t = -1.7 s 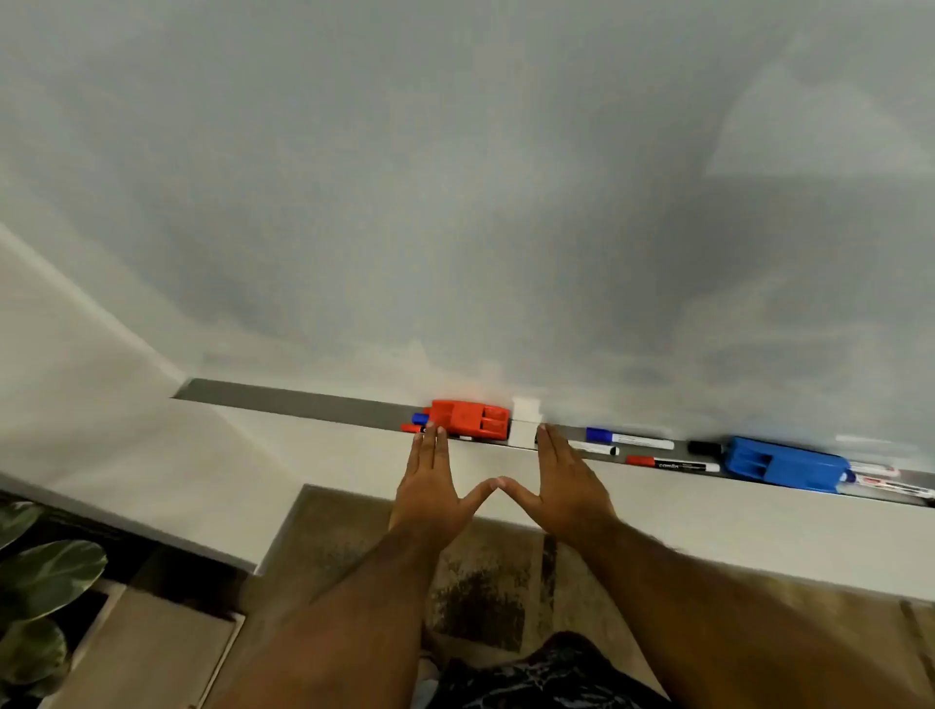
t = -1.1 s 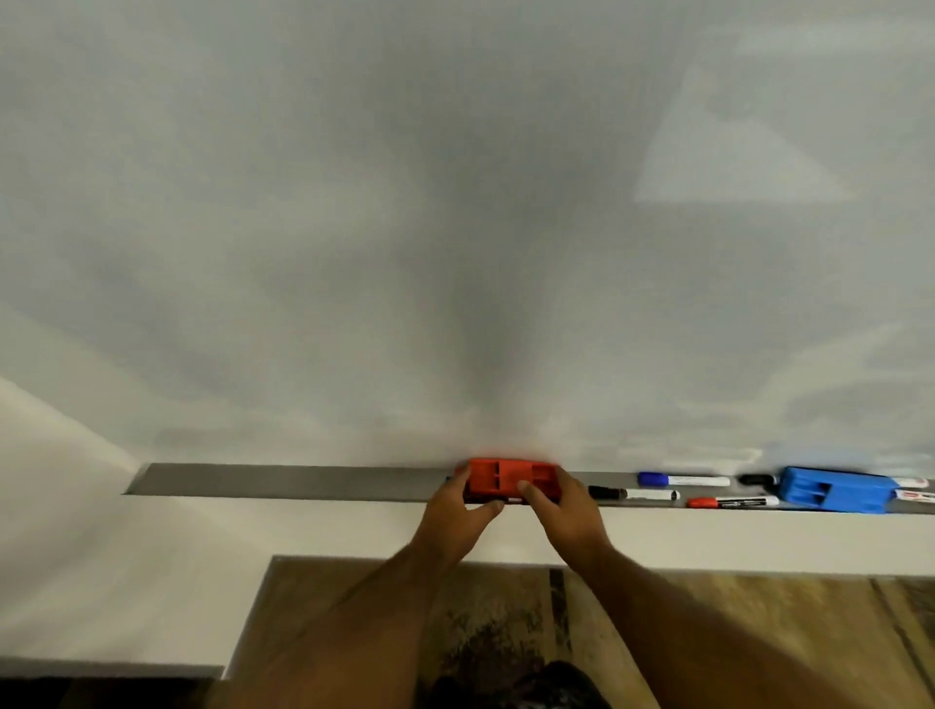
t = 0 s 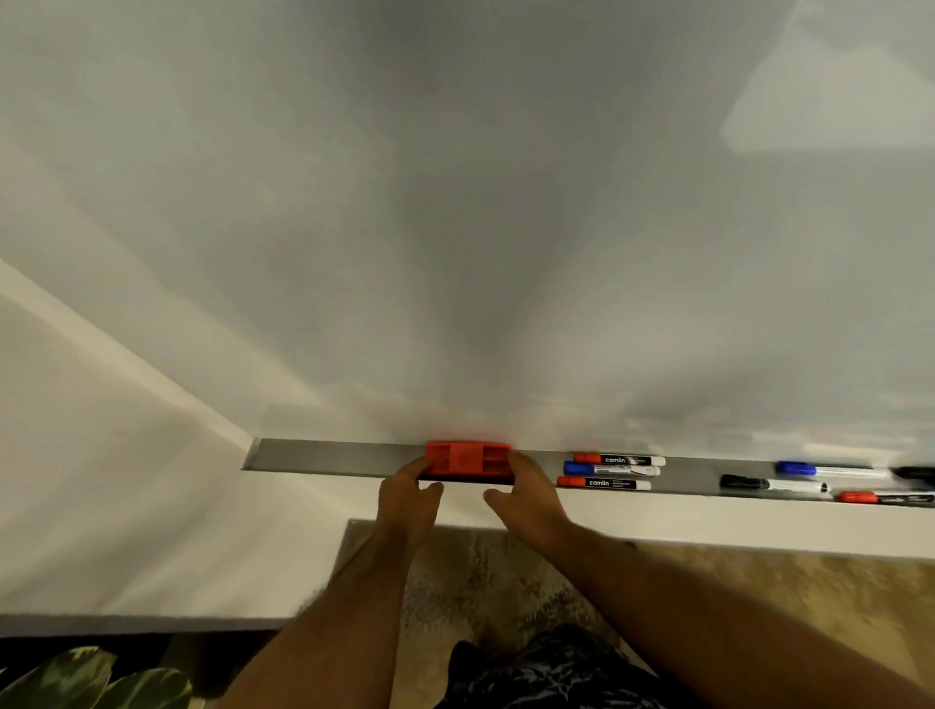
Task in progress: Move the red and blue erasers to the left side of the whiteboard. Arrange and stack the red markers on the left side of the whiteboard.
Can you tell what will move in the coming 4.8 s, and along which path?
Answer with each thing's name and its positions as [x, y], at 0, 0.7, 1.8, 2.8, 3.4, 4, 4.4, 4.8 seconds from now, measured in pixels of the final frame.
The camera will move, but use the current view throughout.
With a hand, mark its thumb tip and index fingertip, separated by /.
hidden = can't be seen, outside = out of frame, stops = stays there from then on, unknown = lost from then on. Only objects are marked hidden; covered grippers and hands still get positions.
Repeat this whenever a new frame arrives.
blue eraser: outside outside outside [593, 462] [370, 458] [366, 461] stops
left hand: [441, 479]/[438, 458] [671, 475]/[670, 462] outside [568, 460]/[557, 449] [335, 467]/[321, 450] [339, 465]/[326, 451] [417, 455]/[406, 433] [581, 491]/[579, 466]
right hand: [487, 490]/[488, 460] [720, 494]/[717, 467] outside [654, 502]/[653, 464] [398, 488]/[396, 454] [378, 476]/[386, 457] [468, 482]/[463, 463] [667, 468]/[655, 460]

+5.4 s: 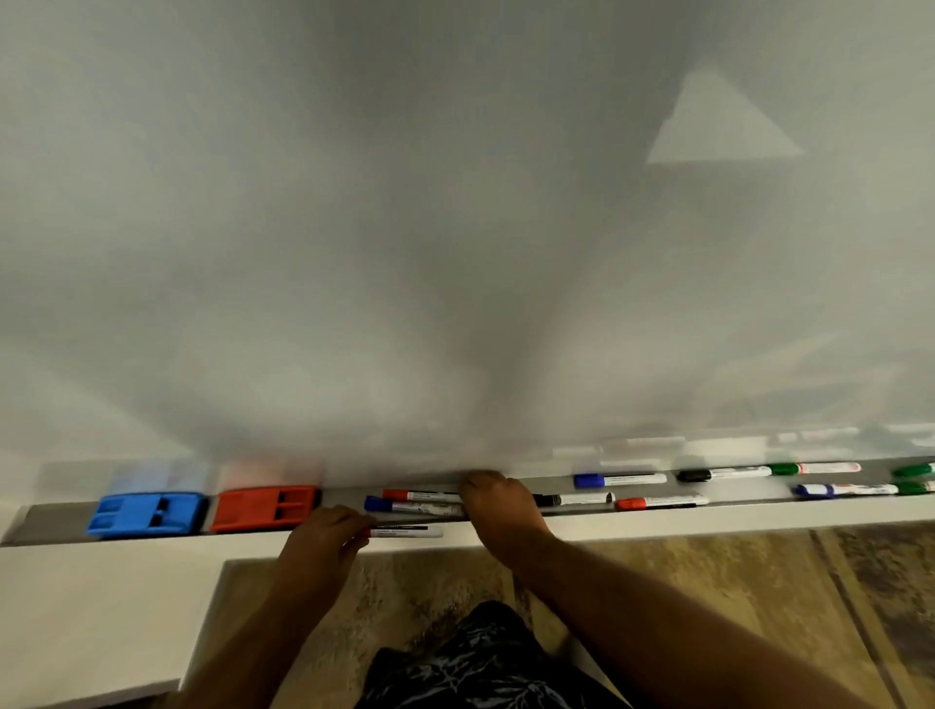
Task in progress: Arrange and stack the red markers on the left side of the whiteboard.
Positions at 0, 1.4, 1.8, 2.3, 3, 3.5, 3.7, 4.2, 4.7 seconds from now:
red marker: [397, 532] [560, 503] [582, 503] [631, 511] [539, 503] [524, 510] stops
red marker: [427, 496] [780, 511] hidden hidden hidden [633, 510] [628, 526] [558, 489] [530, 495]
red marker: [662, 503] [669, 502] [688, 481] [697, 477] [611, 469] [528, 497] [515, 488] stops
left hand: [359, 547]/[371, 529] [542, 506]/[540, 490] [553, 498]/[556, 501] [604, 495]/[606, 497] [510, 506]/[517, 493] [473, 526]/[477, 491] [472, 533]/[474, 492] stops
right hand: [478, 503]/[468, 490] [684, 508]/[679, 492] [696, 494]/[695, 485] [713, 491]/[709, 480] [628, 482]/[619, 464] [547, 495]/[537, 484] [541, 495]/[531, 482] [588, 471]/[572, 481] [559, 483]/[567, 474]

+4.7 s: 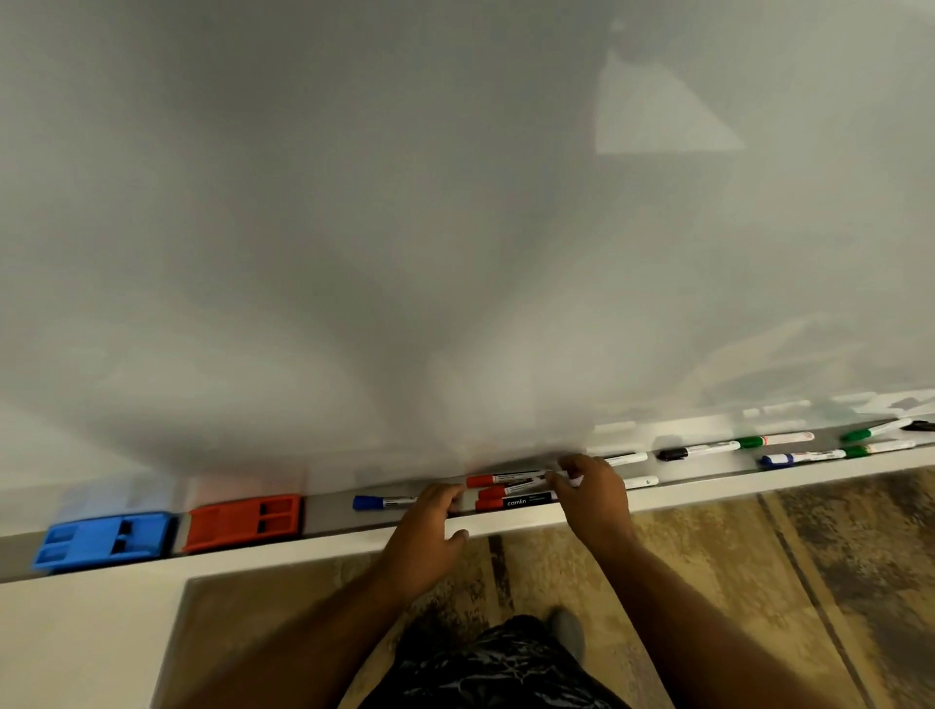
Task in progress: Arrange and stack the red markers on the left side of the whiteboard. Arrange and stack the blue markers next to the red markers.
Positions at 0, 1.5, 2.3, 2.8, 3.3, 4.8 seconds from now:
blue marker: [389, 501] [413, 497] [548, 470] [591, 464] [664, 469] [675, 476]
blue marker: [617, 460] [603, 474] [635, 475] [662, 476] [776, 441] [772, 433]
left hand: [469, 531]/[466, 486] [391, 510]/[411, 487] [537, 483]/[544, 465] [571, 488]/[579, 464] [636, 479]/[653, 458] [625, 487]/[629, 462]
right hand: [551, 471]/[558, 462] [640, 479]/[617, 461] [653, 478]/[641, 469] [676, 473]/[665, 468] [775, 466]/[775, 454] [763, 461]/[755, 444]

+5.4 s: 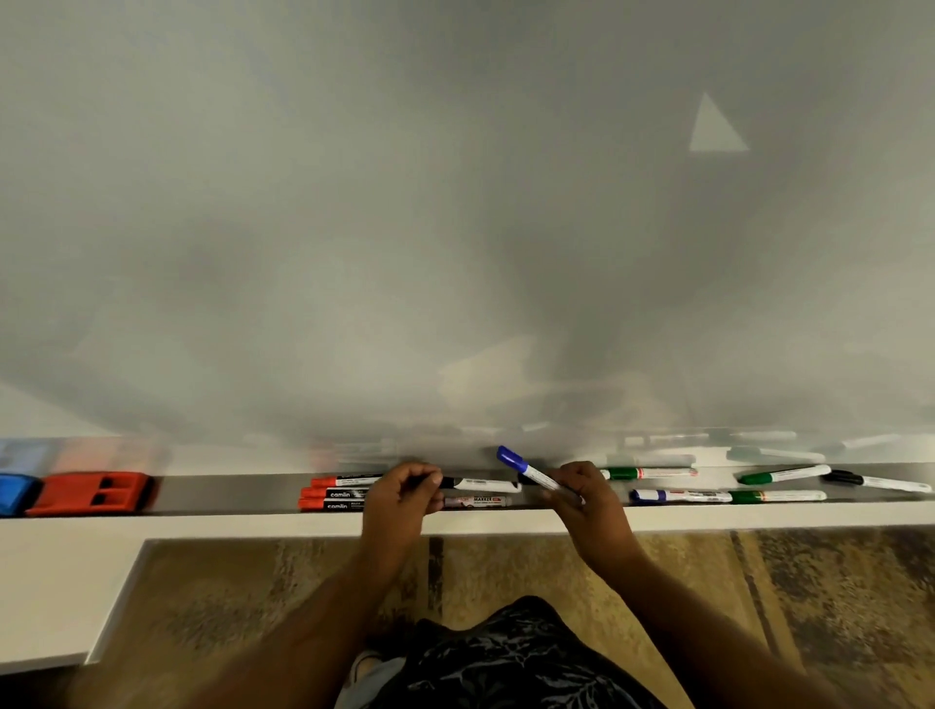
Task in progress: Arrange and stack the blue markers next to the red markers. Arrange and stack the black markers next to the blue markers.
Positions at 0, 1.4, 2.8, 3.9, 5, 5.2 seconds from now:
blue marker: [532, 474] [472, 489] [472, 489] hidden [473, 495] [467, 494]
blue marker: [681, 496] [681, 496] [664, 492] [490, 481] [472, 484] [463, 484]
black marker: [481, 484] [594, 499] stops
left hand: [434, 481]/[438, 473] [514, 512]/[524, 505] [560, 524]/[572, 520] [450, 478]/[448, 469] [443, 511]/[428, 472] [448, 513]/[422, 471]
right hand: [545, 496]/[539, 479] [635, 509]/[628, 495] [711, 517]/[700, 487] [509, 484]/[504, 465] [507, 499]/[510, 478] [487, 505]/[489, 481]

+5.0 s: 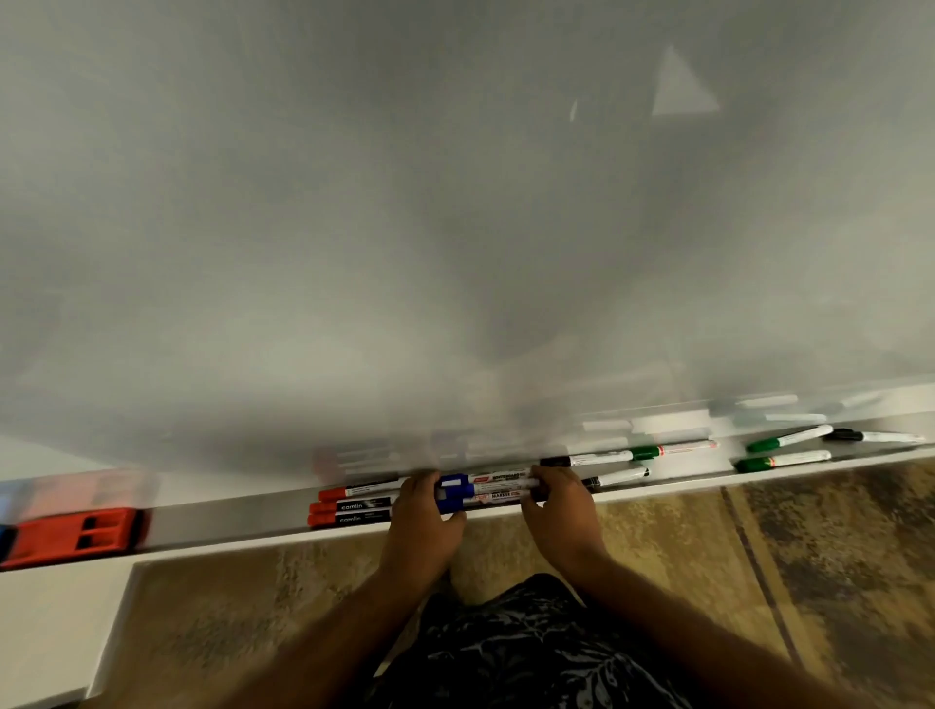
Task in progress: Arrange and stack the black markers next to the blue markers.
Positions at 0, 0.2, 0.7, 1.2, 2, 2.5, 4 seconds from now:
blue marker: [484, 500] [479, 499] [441, 501] stops
blue marker: [486, 488] [479, 488] [444, 488] stops
blue marker: [485, 478] [475, 479] [455, 477] stops
black marker: [614, 478] [614, 478] [600, 486] [815, 472] [887, 455] [718, 465] [596, 474]
black marker: [586, 459] [586, 459] [588, 460] [608, 469] [629, 471] [608, 484] [583, 486]
black marker: [872, 436] [872, 436] [872, 436] [872, 436] [860, 440] [673, 445] [604, 463]
left hand: [463, 513]/[442, 473] [469, 513]/[435, 473] [546, 492]/[559, 461] [575, 497]/[584, 476] [620, 485]/[616, 480] [587, 491]/[597, 472] [566, 511]/[549, 458]
right hand: [527, 493]/[528, 471] [508, 502]/[507, 477] [635, 500]/[612, 482] [807, 478]/[804, 471] [892, 463]/[885, 441] [713, 468]/[693, 442] [633, 481]/[611, 460]

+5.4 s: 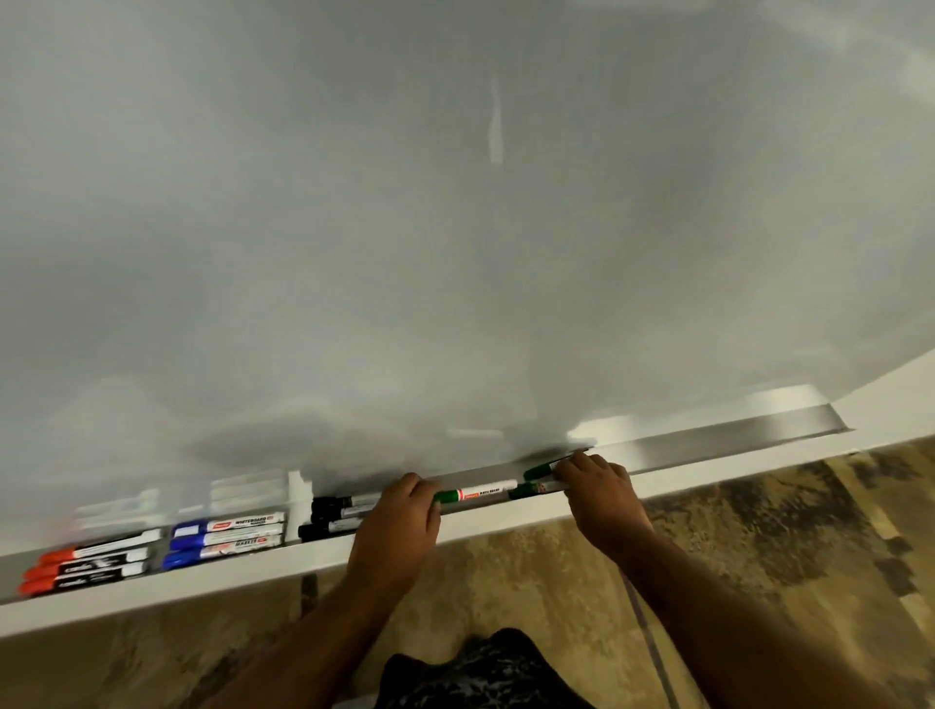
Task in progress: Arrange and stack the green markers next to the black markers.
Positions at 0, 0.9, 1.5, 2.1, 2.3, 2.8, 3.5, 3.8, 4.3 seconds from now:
green marker: [475, 493] [437, 524] [444, 510] [418, 505] [421, 504] [461, 506] stops
green marker: [541, 488] [548, 481] [492, 483] [454, 499] [457, 496] [440, 489] [467, 497] stops
green marker: [555, 466] [539, 471] [481, 461] [455, 484] [446, 492] [452, 482] [458, 480] [459, 482] [478, 481]
left hand: [436, 500]/[439, 490] [436, 522]/[431, 513] [424, 518]/[437, 504] [424, 509]/[424, 483] [417, 513]/[421, 489] [420, 538]/[417, 495] [454, 537]/[418, 484] [460, 536]/[425, 489] [393, 555]/[355, 503]
right hand: [572, 498]/[557, 475] [560, 487]/[546, 462] [522, 492]/[493, 456] [480, 504]/[461, 482] [476, 504]/[480, 482] [486, 489]/[474, 474] [509, 482]/[504, 466] [503, 492]/[493, 487] [413, 509]/[404, 488]

